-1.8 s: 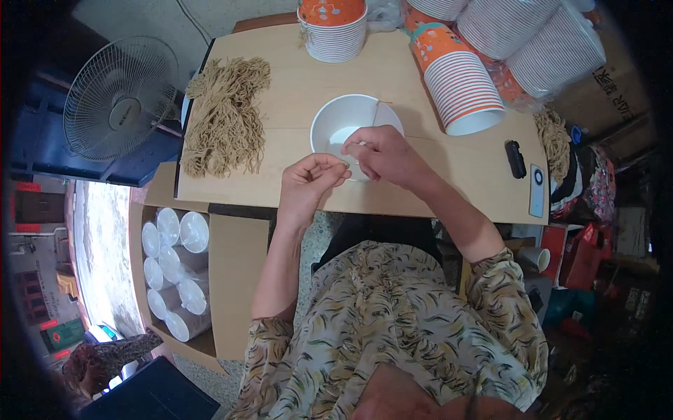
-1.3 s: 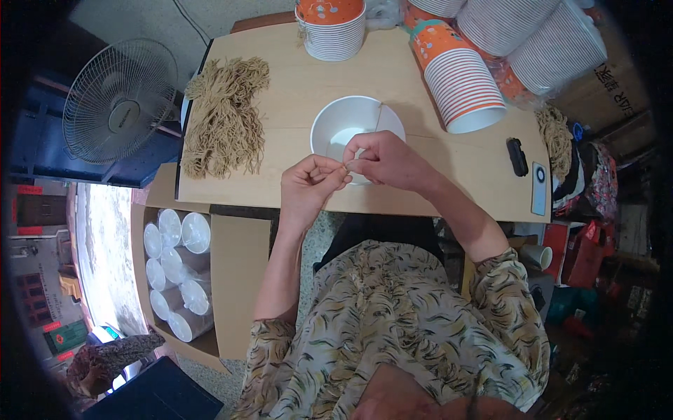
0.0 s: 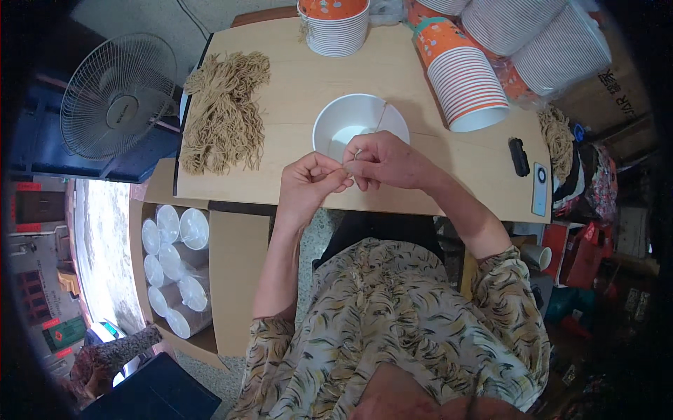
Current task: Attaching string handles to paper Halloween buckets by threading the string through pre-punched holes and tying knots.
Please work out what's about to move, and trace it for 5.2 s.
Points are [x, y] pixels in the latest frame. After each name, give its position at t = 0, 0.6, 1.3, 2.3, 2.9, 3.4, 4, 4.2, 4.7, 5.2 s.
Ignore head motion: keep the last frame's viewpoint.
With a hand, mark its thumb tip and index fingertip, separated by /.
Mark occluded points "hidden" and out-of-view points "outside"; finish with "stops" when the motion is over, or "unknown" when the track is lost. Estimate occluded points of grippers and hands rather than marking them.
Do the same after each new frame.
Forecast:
orange paper Halloween bucket: [360, 126] [360, 125] [362, 125] [362, 125] [364, 123] [359, 132] [363, 135] [374, 140] [394, 79] outside
tan twine string: [357, 153] [354, 164] [353, 160] [353, 155] [353, 151] [364, 146] [398, 133] [366, 133] [326, 95] hidden
left hand: [344, 172]/[341, 169] [342, 170]/[340, 166] [339, 165]/[342, 160] [340, 164]/[342, 164] [342, 160]/[346, 157] [344, 162]/[348, 161] [369, 182]/[367, 167] [365, 161]/[367, 153] [332, 104]/[338, 102] outside
right hand: [353, 170]/[355, 174] [352, 159]/[355, 167] [349, 154]/[354, 163] [353, 154]/[359, 165] [350, 150]/[358, 156] [369, 147]/[373, 150] [411, 125]/[409, 127] [384, 125]/[376, 99] [419, 137]/[450, 43] outside

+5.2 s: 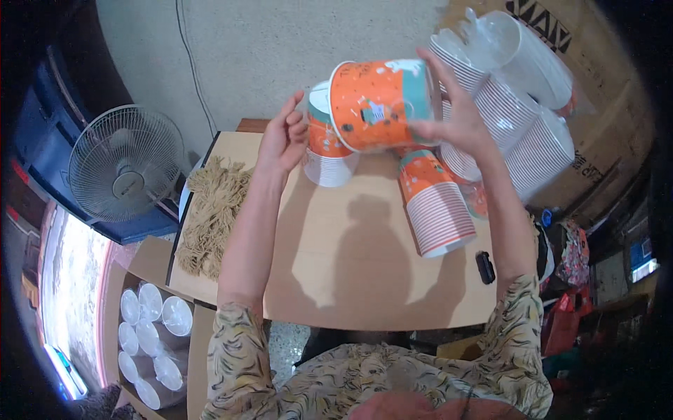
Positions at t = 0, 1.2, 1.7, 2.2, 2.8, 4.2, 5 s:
orange paper Halloween bucket: [383, 105] [329, 116] [335, 128] stops
orange paper Halloween bucket: [449, 246] [449, 246] [449, 246] [449, 246] [448, 290] [354, 298] [355, 299]
left hand: [290, 100]/[300, 95] [353, 218]/[355, 218] [429, 250]/[427, 244] [429, 257]/[426, 254] [413, 278]/[415, 267] [333, 301]/[340, 287] [337, 303]/[342, 286]
right hand: [410, 129]/[422, 54] [333, 119]/[340, 101] [475, 239]/[478, 232] [464, 241]/[469, 241] [467, 321]/[476, 260] [344, 327]/[366, 279] [349, 323]/[357, 290]

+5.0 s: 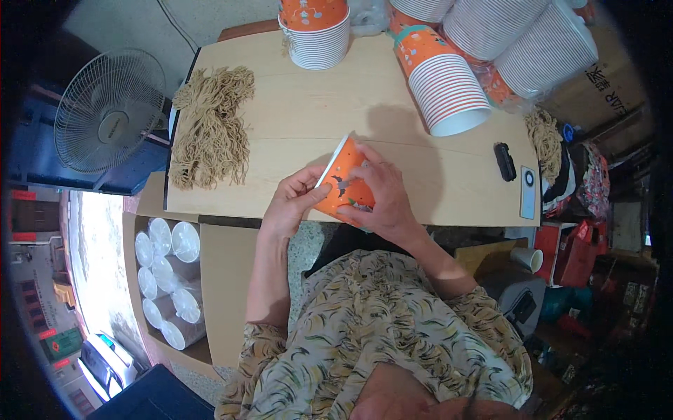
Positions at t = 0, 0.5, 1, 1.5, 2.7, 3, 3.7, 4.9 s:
orange paper Halloween bucket: [350, 183] [339, 126] [343, 129] [343, 129] [343, 129] [343, 129] [343, 129] [347, 142]
tan twine string: hidden hidden hidden [265, 161] [357, 223] [358, 230] [355, 227] [371, 212]
left hand: [329, 188]/[335, 168] [333, 174]/[336, 164] [235, 151]/[228, 157] [279, 191]/[282, 192] [352, 238]/[353, 239] [356, 248]/[354, 248] [345, 234]/[346, 232] [336, 197]/[340, 185]
right hand: [345, 213]/[349, 169] [365, 193]/[371, 190] [356, 213]/[357, 210] [346, 214]/[343, 206] [363, 238]/[363, 239] [364, 252]/[368, 243] [365, 227]/[365, 227] [381, 188]/[384, 191]

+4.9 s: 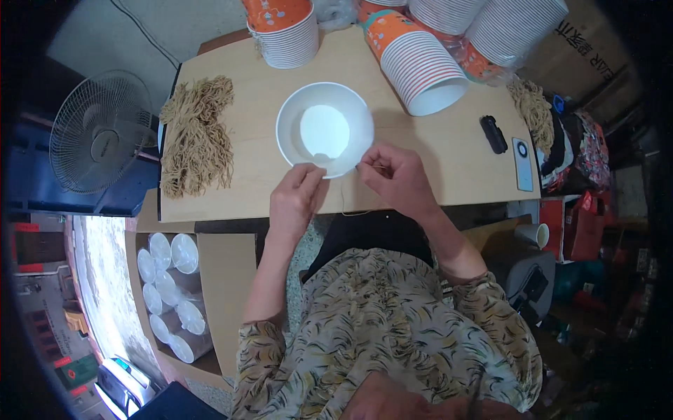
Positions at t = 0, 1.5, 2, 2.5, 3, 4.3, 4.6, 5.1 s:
orange paper Halloween bucket: [325, 129] [342, 146] [320, 136] [324, 136] [309, 134] stops
tan twine string: [353, 194] [348, 206] [352, 209] [347, 205] [346, 185] [352, 174] [353, 170] [348, 165]
left hand: [319, 185]/[322, 172] [329, 200]/[339, 186] [330, 187]/[339, 176] [334, 186]/[342, 174] [305, 181]/[314, 170] [343, 170]/[348, 183] [337, 169]/[350, 179] [332, 176]/[341, 170]
right hand: [361, 168]/[365, 171] [347, 184]/[351, 185] [373, 170]/[370, 164] [348, 182]/[345, 181] [366, 194]/[371, 195] [361, 173]/[362, 171] [363, 166]/[364, 166] [357, 157]/[355, 156]

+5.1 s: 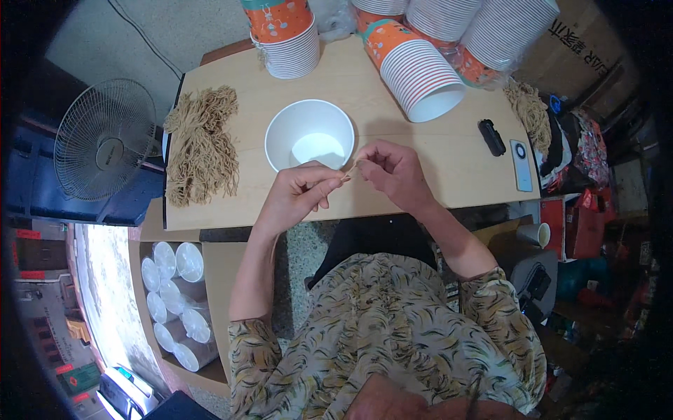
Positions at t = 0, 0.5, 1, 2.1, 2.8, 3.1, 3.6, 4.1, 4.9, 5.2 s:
tan twine string: [351, 171] [341, 172] [338, 174] [333, 175] [332, 179] [335, 181] [338, 183] stops
left hand: [337, 182]/[345, 177] [331, 185]/[333, 180] [332, 188]/[333, 183] [317, 180]/[321, 175] [325, 181]/[326, 175] [329, 183]/[330, 176] [332, 185]/[333, 178] [332, 185]/[333, 181] stops
right hand: [360, 163]/[358, 163] [351, 162]/[349, 164] [345, 167]/[341, 169] [344, 173]/[339, 168] [342, 184]/[341, 181] [340, 179]/[337, 181] [345, 175]/[345, 187] [340, 181]/[337, 181] [348, 179]/[345, 187] [345, 177]/[338, 182]

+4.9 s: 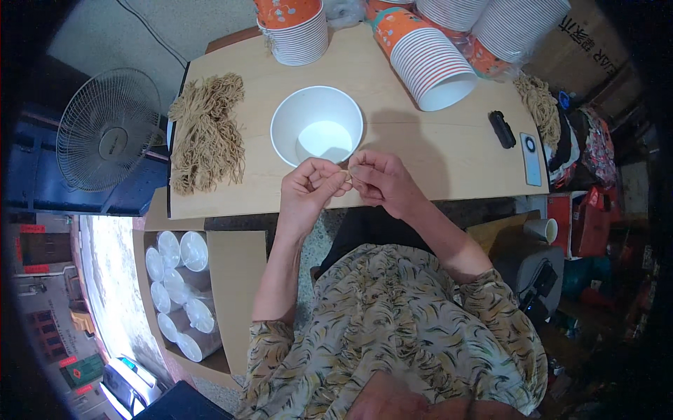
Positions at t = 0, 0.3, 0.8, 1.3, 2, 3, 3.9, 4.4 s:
orange paper Halloween bucket: [317, 128] [317, 128] [317, 128] [317, 128] [319, 134] [335, 125] stops
tan twine string: [349, 176] [347, 175] [350, 171] [354, 165] [377, 157] [365, 128] [377, 173] [379, 144]
left hand: [340, 176]/[339, 170] [340, 176]/[339, 172] [341, 175]/[344, 164] [349, 178]/[349, 162] [334, 179]/[334, 172] [353, 143]/[349, 140] [364, 212]/[366, 208] [339, 194]/[341, 189]
right hand: [357, 167]/[354, 174] [354, 165]/[346, 169] [356, 163]/[353, 164] [362, 157]/[357, 156] [407, 147]/[410, 149] [383, 136]/[374, 141] [388, 174]/[385, 159] [394, 172]/[393, 171]

